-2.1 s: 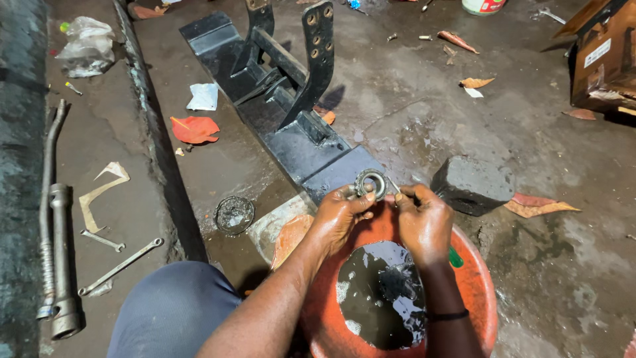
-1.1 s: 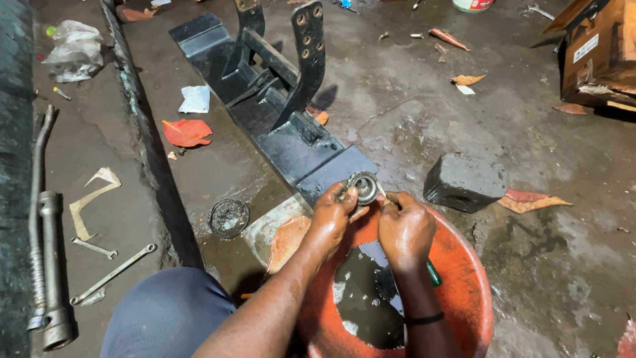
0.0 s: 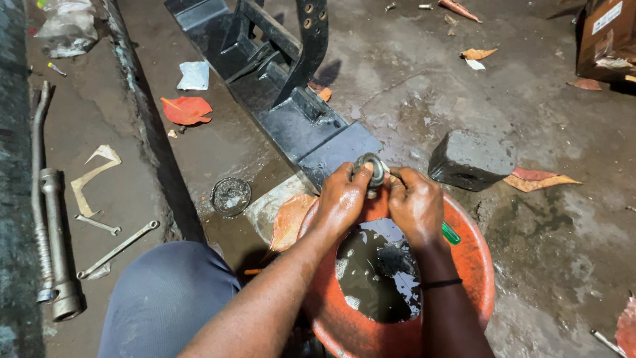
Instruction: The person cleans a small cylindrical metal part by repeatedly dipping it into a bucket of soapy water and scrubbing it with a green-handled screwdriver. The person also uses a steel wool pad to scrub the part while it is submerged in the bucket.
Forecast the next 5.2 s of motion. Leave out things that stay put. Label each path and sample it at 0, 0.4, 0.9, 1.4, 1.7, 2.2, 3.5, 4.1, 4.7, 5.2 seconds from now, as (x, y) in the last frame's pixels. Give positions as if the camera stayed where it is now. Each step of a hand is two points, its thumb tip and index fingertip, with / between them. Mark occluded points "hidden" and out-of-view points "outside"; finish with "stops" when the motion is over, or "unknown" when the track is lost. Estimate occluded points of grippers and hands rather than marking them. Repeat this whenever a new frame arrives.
small round metal bearing: (371, 169) (368, 176) (373, 191) (368, 184) (367, 184) (368, 186) (377, 190) (380, 189) (379, 205) (383, 192)
green-handled screwdriver: (425, 207) (416, 216) (427, 213) (414, 231) (427, 219) (415, 226) (432, 218) (436, 216) (449, 199) hidden
left hand: (368, 166)/(364, 174) (358, 167)/(364, 179) (364, 180)/(380, 183) (357, 165)/(374, 181) (359, 165)/(374, 181) (363, 168)/(374, 185) (374, 183)/(381, 191) (380, 185)/(384, 195) (384, 205)/(398, 192) (385, 198)/(385, 193)
right hand: (397, 180)/(391, 171) (389, 180)/(383, 174) (405, 187)/(399, 179) (393, 195)/(390, 186) (396, 193)/(392, 184) (394, 194)/(391, 184) (403, 188)/(397, 178) (401, 186)/(396, 179) (401, 197)/(392, 190) (399, 184)/(393, 178)

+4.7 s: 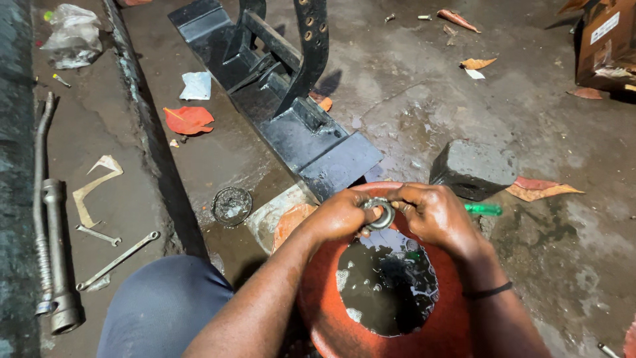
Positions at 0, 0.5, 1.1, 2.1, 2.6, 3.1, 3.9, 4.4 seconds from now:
small round metal bearing: (378, 213) (382, 199) (365, 206) (366, 196) (371, 203) (380, 204) (379, 211) (386, 211)
green-handled screwdriver: (449, 207) hidden hidden (413, 257) (426, 235) (443, 236) (453, 204) hidden
left hand: (383, 212)/(397, 199) (384, 205)/(385, 200) (356, 173)/(384, 193) (357, 179)/(365, 186) (367, 187)/(377, 194) (374, 194)/(382, 196) (383, 209)/(398, 191) (389, 214)/(402, 196)
right hand: (400, 205)/(391, 197) (399, 191)/(393, 184) (389, 200)/(386, 197) (389, 208)/(387, 199) (396, 203)/(388, 192) (408, 205)/(405, 198) (406, 203)/(395, 199) (447, 188)/(445, 190)

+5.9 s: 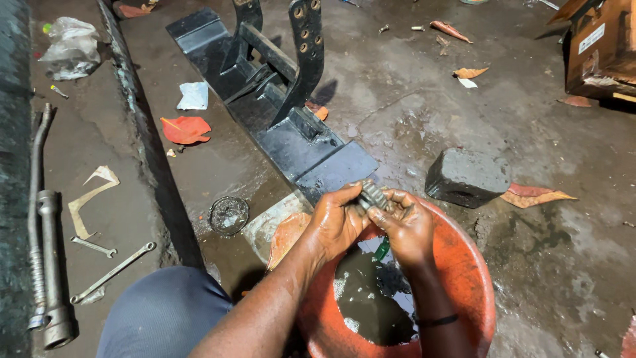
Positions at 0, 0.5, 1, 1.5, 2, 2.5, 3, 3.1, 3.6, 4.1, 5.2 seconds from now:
small round metal bearing: (372, 196) (361, 201) (364, 203) (366, 204) (360, 202) (360, 208) hidden hidden hidden hidden (360, 208)
green-handled screwdriver: (386, 242) (425, 224) (423, 241) (429, 245) (424, 227) (430, 233) (397, 231) (398, 236) (390, 235) (383, 226) (435, 215)
left hand: (360, 184)/(375, 187) (353, 174)/(387, 189) (354, 179)/(378, 196) (364, 182)/(374, 196) (358, 180)/(365, 192) (358, 180)/(368, 201) (398, 239)/(398, 239) (399, 250)/(398, 245) (394, 237)/(393, 240) (387, 222)/(390, 222) (353, 183)/(372, 205)
right hand: (375, 210)/(382, 195) (411, 188)/(422, 178) (388, 205)/(387, 199) (384, 202)/(386, 203) (370, 226)/(364, 218) (394, 203)/(398, 200) (413, 179)/(411, 182) (416, 172)/(414, 175) (444, 155)/(446, 131) (390, 186)/(384, 187) (394, 209)/(388, 202)

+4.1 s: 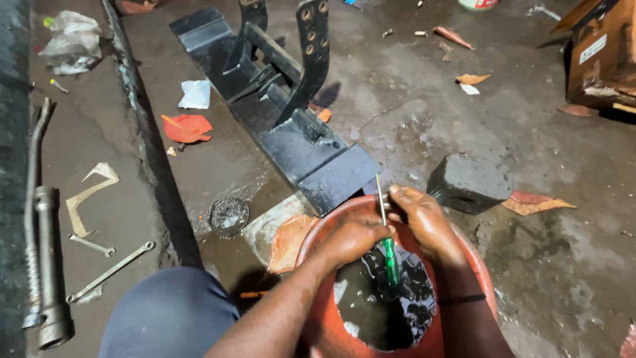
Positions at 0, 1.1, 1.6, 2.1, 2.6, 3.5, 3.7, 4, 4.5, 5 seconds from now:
green-handled screwdriver: (386, 234) (440, 224) (434, 225) (433, 221) (431, 221) (418, 240) (414, 251) (409, 245) (405, 273) (401, 271)
left hand: (390, 229)/(392, 230) (355, 190)/(375, 212) (359, 184)/(376, 206) (357, 181)/(373, 211) (360, 183)/(376, 202) (358, 188)/(363, 203) (358, 194)/(362, 206) (355, 202)/(359, 214) (353, 187)/(358, 202) (362, 196)/(365, 208)
right hand: (392, 192)/(386, 193) (397, 217)/(391, 209) (382, 217)/(378, 205) (379, 225)/(380, 211) (377, 227)/(377, 211) (373, 223)/(371, 216) (365, 225)/(365, 219) (364, 238)/(362, 231) (358, 238)/(356, 228) (360, 236)/(357, 241)

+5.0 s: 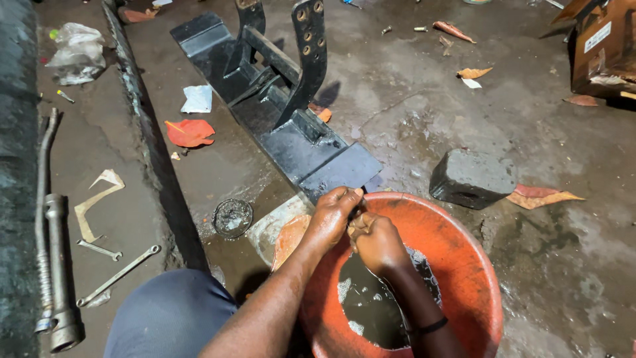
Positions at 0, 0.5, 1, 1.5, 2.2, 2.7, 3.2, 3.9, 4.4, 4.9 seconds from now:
small round metal bearing: (357, 210) (355, 209) (357, 207) (362, 205) (368, 247) (380, 244) (391, 241) (391, 241) (391, 241) (389, 252)
green-handled screwdriver: (398, 265) (393, 264) (389, 262) (390, 214) (408, 227) (396, 230) (370, 221) (428, 239) (516, 262) (509, 301)
left hand: (358, 192)/(361, 205) (357, 191)/(358, 204) (358, 190)/(362, 203) (352, 185)/(372, 195) (393, 229)/(396, 222) (399, 237)/(396, 246) (377, 221)/(372, 234) (382, 258)/(381, 252) (409, 257)/(393, 248) (394, 237)/(389, 239)
right hand: (357, 232)/(354, 237) (354, 232)/(352, 234) (374, 209)/(372, 212) (384, 211)/(382, 206) (407, 195)/(410, 193) (427, 174)/(420, 182) (481, 138)/(497, 123) (421, 242)/(420, 256) (514, 254)/(518, 259) (453, 257)/(462, 262)

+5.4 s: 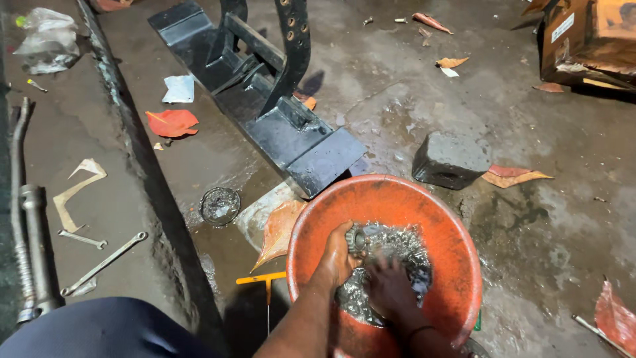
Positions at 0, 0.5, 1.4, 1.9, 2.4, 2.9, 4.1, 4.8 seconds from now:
small round metal bearing: (358, 241) (356, 235) (352, 239) (356, 239) (347, 241) (351, 237) hidden (353, 226)
left hand: (348, 222)/(362, 229) (352, 222)/(362, 224) (339, 221)/(361, 226) (357, 221)/(367, 232) (344, 222)/(363, 234) (342, 224)/(354, 241) (369, 216)/(364, 222) (347, 213)/(360, 219)
right hand: (373, 279)/(372, 262) (364, 235)/(369, 223) (385, 256)/(385, 247) (354, 250)/(355, 243) (388, 239)/(386, 227) (358, 249)/(355, 228) (362, 260)/(368, 251) (358, 241)/(361, 220)

